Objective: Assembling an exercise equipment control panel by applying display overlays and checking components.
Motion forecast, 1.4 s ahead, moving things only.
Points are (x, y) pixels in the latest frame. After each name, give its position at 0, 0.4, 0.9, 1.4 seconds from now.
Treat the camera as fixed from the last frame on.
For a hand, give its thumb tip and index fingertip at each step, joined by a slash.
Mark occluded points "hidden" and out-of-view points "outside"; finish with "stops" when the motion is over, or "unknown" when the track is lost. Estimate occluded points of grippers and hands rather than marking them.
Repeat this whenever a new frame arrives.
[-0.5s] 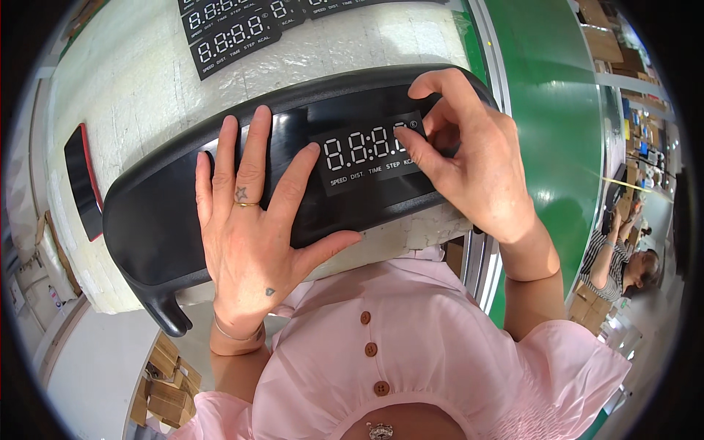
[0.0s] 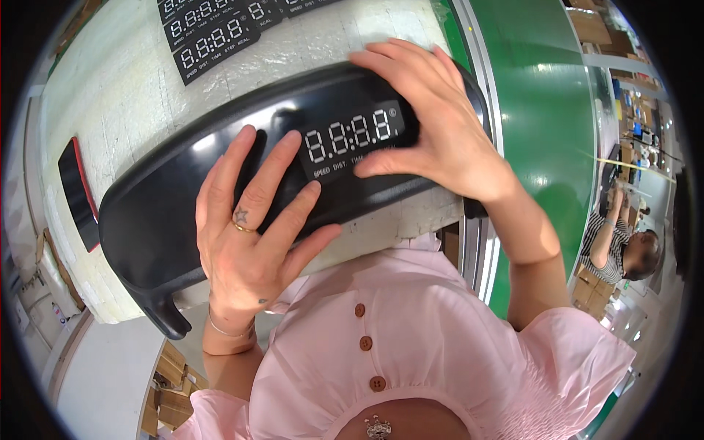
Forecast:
black plastic control panel with digit display: (288, 170) (295, 157) (573, 6) (565, 60)
left hand: (320, 231)/(303, 190) (311, 228)/(308, 185) (311, 208)/(291, 222) (98, 174)/(61, 190)
right hand: (366, 157)/(366, 53) (289, 85)/(324, 69) (614, 92)/(625, 87) (524, 14)/(541, 2)

